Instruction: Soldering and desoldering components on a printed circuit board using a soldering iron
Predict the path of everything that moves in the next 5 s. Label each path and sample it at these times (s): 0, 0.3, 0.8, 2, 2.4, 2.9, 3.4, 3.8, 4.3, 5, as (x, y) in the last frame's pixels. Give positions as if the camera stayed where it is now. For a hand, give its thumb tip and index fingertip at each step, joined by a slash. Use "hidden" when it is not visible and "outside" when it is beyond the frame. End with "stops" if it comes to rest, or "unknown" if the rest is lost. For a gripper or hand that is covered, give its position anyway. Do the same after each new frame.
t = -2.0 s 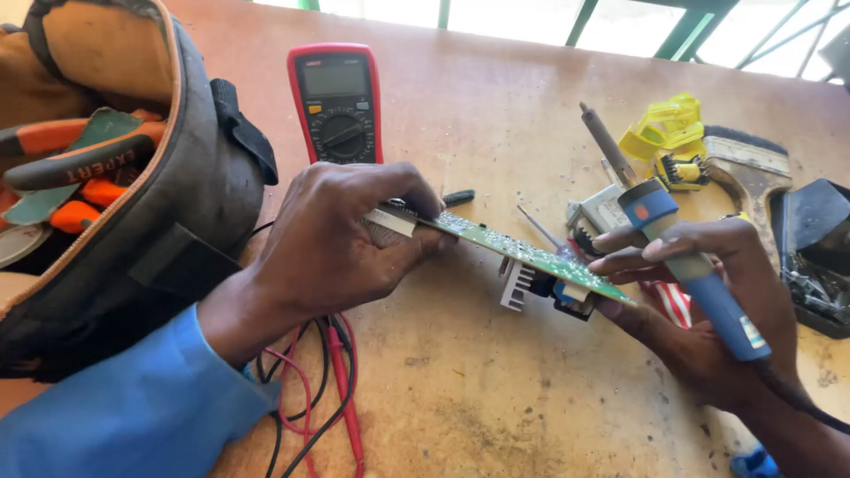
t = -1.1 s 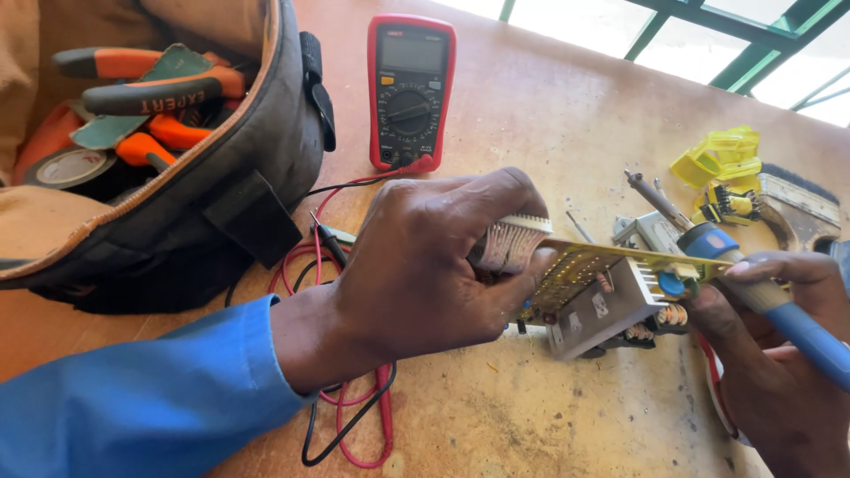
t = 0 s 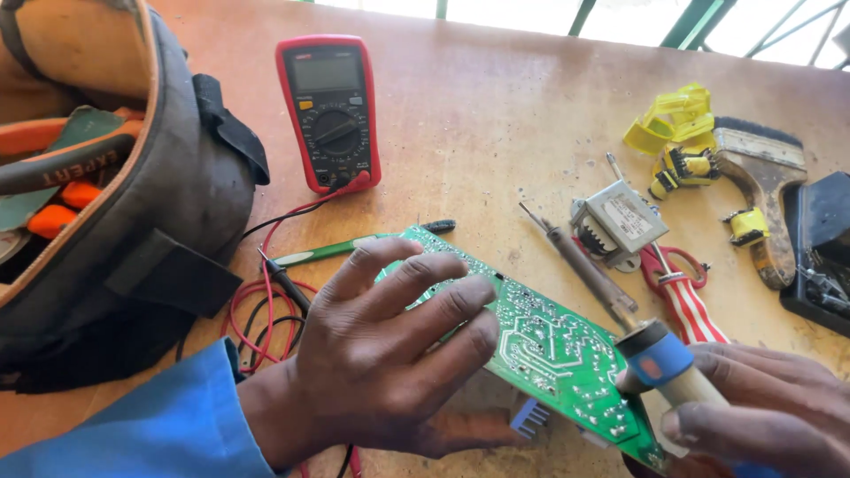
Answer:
green printed circuit board: (521, 339) (511, 332) (515, 327) (501, 308) (512, 301) (532, 300) (531, 308) (523, 311) (531, 315) (530, 315)
blue-handled soldering iron: (675, 378) (668, 381) (667, 360) (684, 386) (666, 368) (669, 354) (671, 356) (659, 344) (673, 364) (663, 387)
left hand: (540, 432)/(486, 329) (528, 428)/(481, 352) (514, 412)/(475, 342) (473, 391)/(405, 357) (468, 371)/(426, 342) (460, 352)/(474, 305) (446, 347)/(484, 286) (469, 451)/(484, 285) (481, 469)/(473, 318) (487, 454)/(478, 314)
right hand: (673, 470)/(671, 419) outside/(663, 424) outside/(667, 405) (742, 386)/(650, 341) (712, 367)/(636, 328) (699, 340)/(649, 327) (703, 347)/(643, 325) (690, 331)/(641, 314) (710, 342)/(677, 324) (702, 394)/(673, 351)

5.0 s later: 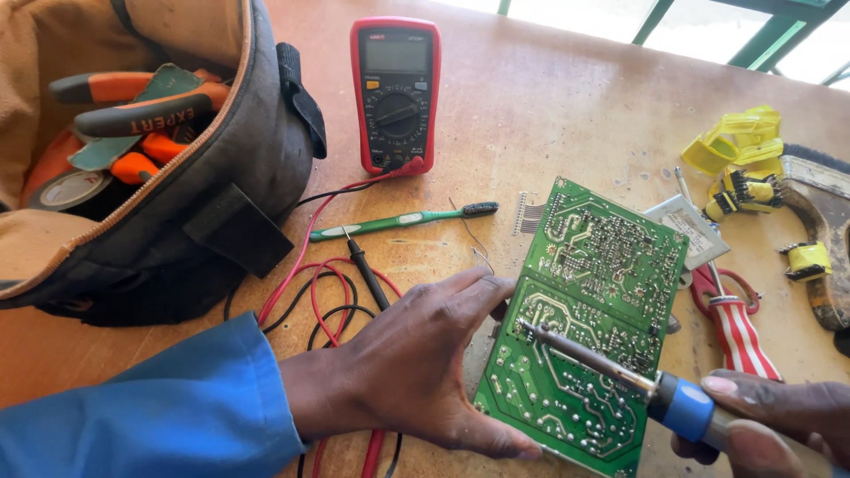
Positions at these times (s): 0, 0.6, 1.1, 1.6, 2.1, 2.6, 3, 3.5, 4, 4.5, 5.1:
green printed circuit board: (586, 323) (556, 299) (557, 326) (584, 330) (600, 340) (620, 362) (617, 361) (613, 347) (608, 307) (627, 317) (619, 346)
blue-handled soldering iron: (704, 417) (744, 363) (802, 348) (829, 351) outside outside (846, 341) outside (737, 300) (727, 304) outside
clear-handled tester screwdriver: (613, 285) (613, 285) (613, 285) (613, 285) (613, 285) (613, 285) (613, 285) (613, 285) (613, 285) (613, 285) (608, 261)
left hand: (530, 454)/(529, 316) (549, 456)/(540, 272) outside/(574, 323) (608, 367)/(568, 349) (624, 412)/(627, 290) (657, 433)/(656, 306) (661, 423)/(644, 327) (642, 400)/(661, 289) (640, 372)/(561, 315) (645, 391)/(591, 327) (659, 331)/(648, 333)
right hand: (747, 429)/(718, 381) (804, 370)/(742, 334) outside/(786, 319) outside/(814, 323) outside/(832, 322) outside/(825, 327) outside/(820, 317) outside (679, 336)/(699, 300) (648, 327)/(689, 298) (683, 372)/outside

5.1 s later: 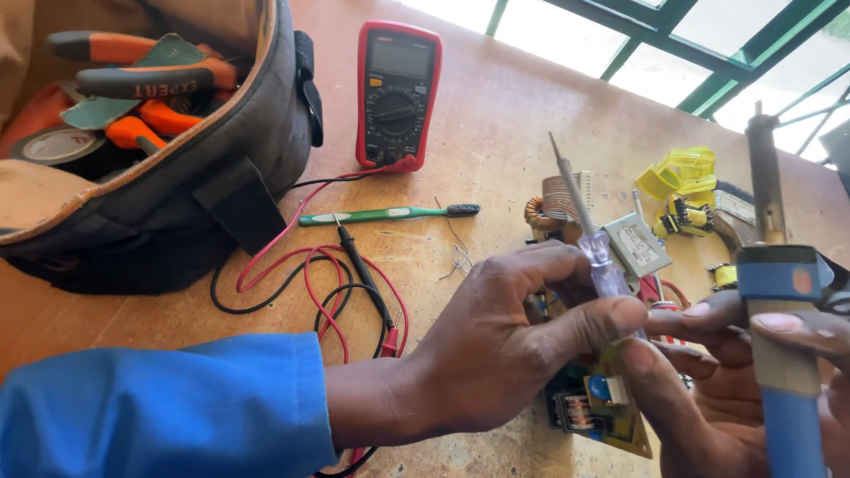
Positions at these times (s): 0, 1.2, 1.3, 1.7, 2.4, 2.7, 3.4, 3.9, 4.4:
green printed circuit board: (591, 332) (589, 257) (585, 247) (560, 238) (573, 222) (588, 221) (597, 227) (599, 220) (618, 230)
blue-handled soldering iron: (784, 312) (690, 280) (686, 269) (680, 269) (656, 273) (676, 273) (681, 270) (683, 281) (700, 291)
clear-handled tester screwdriver: (598, 252) (564, 355) (562, 342) (551, 348) (569, 298) (573, 283) (550, 269) (568, 287) (547, 290)
left hand: (636, 307)/(623, 314) (571, 391)/(531, 435) (566, 376)/(533, 429) (548, 386)/(510, 419) (571, 321)/(534, 389) (574, 294)/(526, 353) (536, 279)/(484, 316) (581, 305)/(549, 257) (581, 315)/(593, 254)
right hand: (640, 355)/(775, 321) (610, 314)/(686, 285) (603, 301)/(686, 275) (581, 297)/(676, 274) (608, 298)/(670, 277) (626, 295)/(693, 273) (631, 289)/(701, 270) (623, 301)/(708, 286) (621, 306)/(714, 290)

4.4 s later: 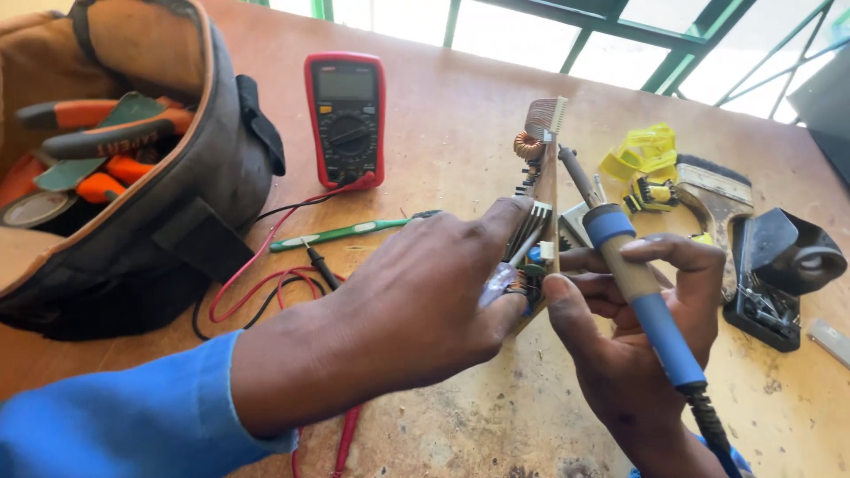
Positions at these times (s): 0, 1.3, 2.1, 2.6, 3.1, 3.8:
green printed circuit board: (542, 212) (577, 229) (576, 225) (571, 225) (569, 223) (576, 229)
blue-handled soldering iron: (624, 259) (732, 331) (705, 324) (698, 326) (703, 312) (707, 311)
left hand: (514, 296)/(523, 238) (536, 301)/(561, 240) (535, 300)/(554, 219) (541, 306)/(545, 233) (540, 302)/(528, 250) (543, 293)/(553, 232)
right hand: (558, 283)/(637, 257) (779, 346)/(745, 306) (739, 336)/(679, 287) (727, 350)/(687, 296) (738, 323)/(683, 280) (744, 323)/(684, 278)

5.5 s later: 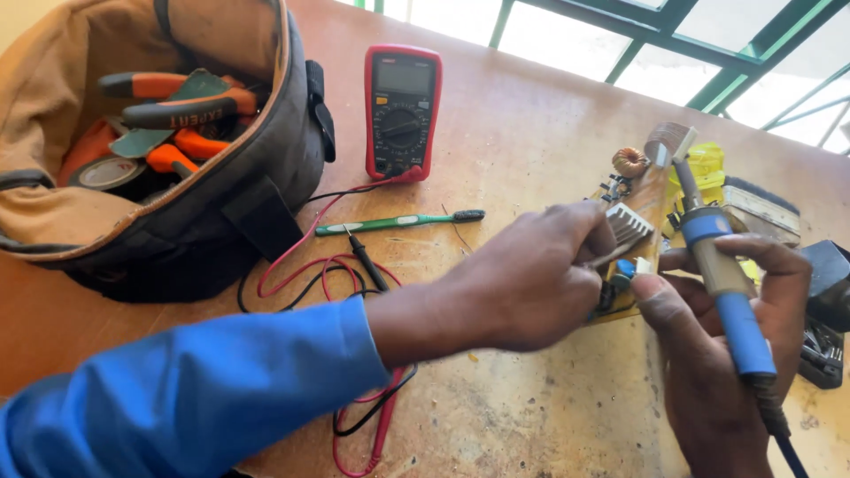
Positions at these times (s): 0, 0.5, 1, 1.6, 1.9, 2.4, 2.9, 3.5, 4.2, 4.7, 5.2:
green printed circuit board: (643, 223) (644, 210) (631, 217) (646, 224) (641, 222) (611, 227) (617, 225) (614, 224) (609, 221) (602, 224) (583, 204)
blue-handled soldering iron: (717, 259) (721, 265) (767, 282) (757, 233) (728, 233) (725, 247) (726, 250) (725, 247) (712, 246) (698, 247) (660, 258)
clear-handled tester screwdriver: hidden hidden hidden hidden hidden (554, 198) (546, 175) (538, 161) (575, 178) (569, 177) hidden
left hand: (576, 278)/(596, 273) (649, 317)/(674, 225) (621, 305)/(631, 239) (630, 325)/(641, 237) (554, 309)/(595, 279) (566, 199)/(552, 147) (539, 165)/(522, 126) (535, 152)/(522, 112) (594, 162)/(571, 146) (591, 175)/(557, 134) (566, 168)/(565, 98)
right hand: (647, 286)/(727, 247) (658, 285)/(732, 260) (817, 293)/(777, 273) (674, 238)/(753, 210) (619, 269)/(723, 213) (642, 286)/(735, 237) (647, 286)/(736, 236) (645, 282)/(732, 236) (636, 284)/(720, 235) (621, 292)/(709, 240) (571, 312)/(665, 249)

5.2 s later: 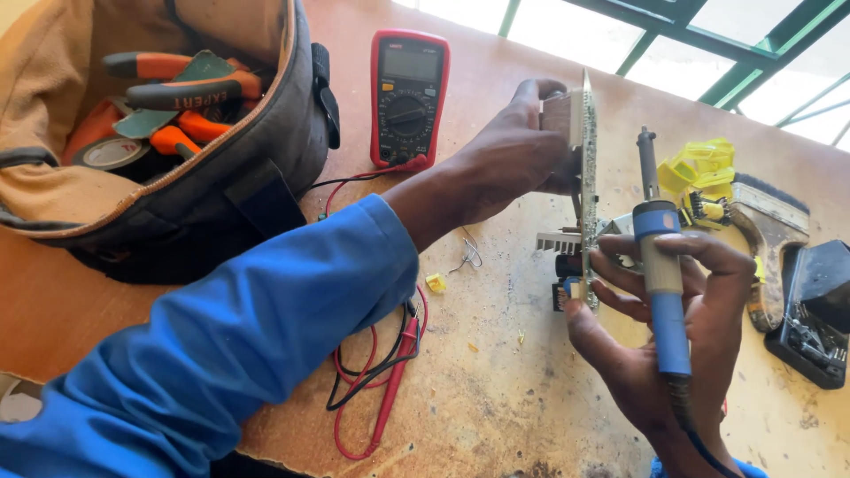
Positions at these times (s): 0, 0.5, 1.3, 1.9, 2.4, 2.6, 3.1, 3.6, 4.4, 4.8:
green printed circuit board: (584, 199) (572, 210) (560, 212) (559, 216) (557, 215) (557, 215) (565, 216) (561, 200) (599, 192) (608, 192)
blue-handled soldering iron: (660, 255) (643, 264) (709, 330) (705, 323) (696, 322) (689, 332) (677, 366) (698, 358) (704, 283) (715, 286)
left hand: (569, 162)/(570, 91) (572, 203)/(549, 105) (556, 201)/(545, 134) (552, 200)/(539, 113) (553, 200)/(539, 109) (556, 198)/(540, 111) (561, 199)/(554, 116) (562, 183)/(536, 91) (557, 119)/(523, 90) (551, 134)/(506, 118)
right hand: (569, 307)/(666, 246) (555, 314)/(645, 255) (765, 333)/(705, 302) (758, 322)/(696, 301) (733, 327)/(691, 297) (718, 343)/(690, 315) (700, 385)/(672, 350) (709, 346)/(690, 350) (642, 283)/(707, 261) (660, 277)/(724, 272)

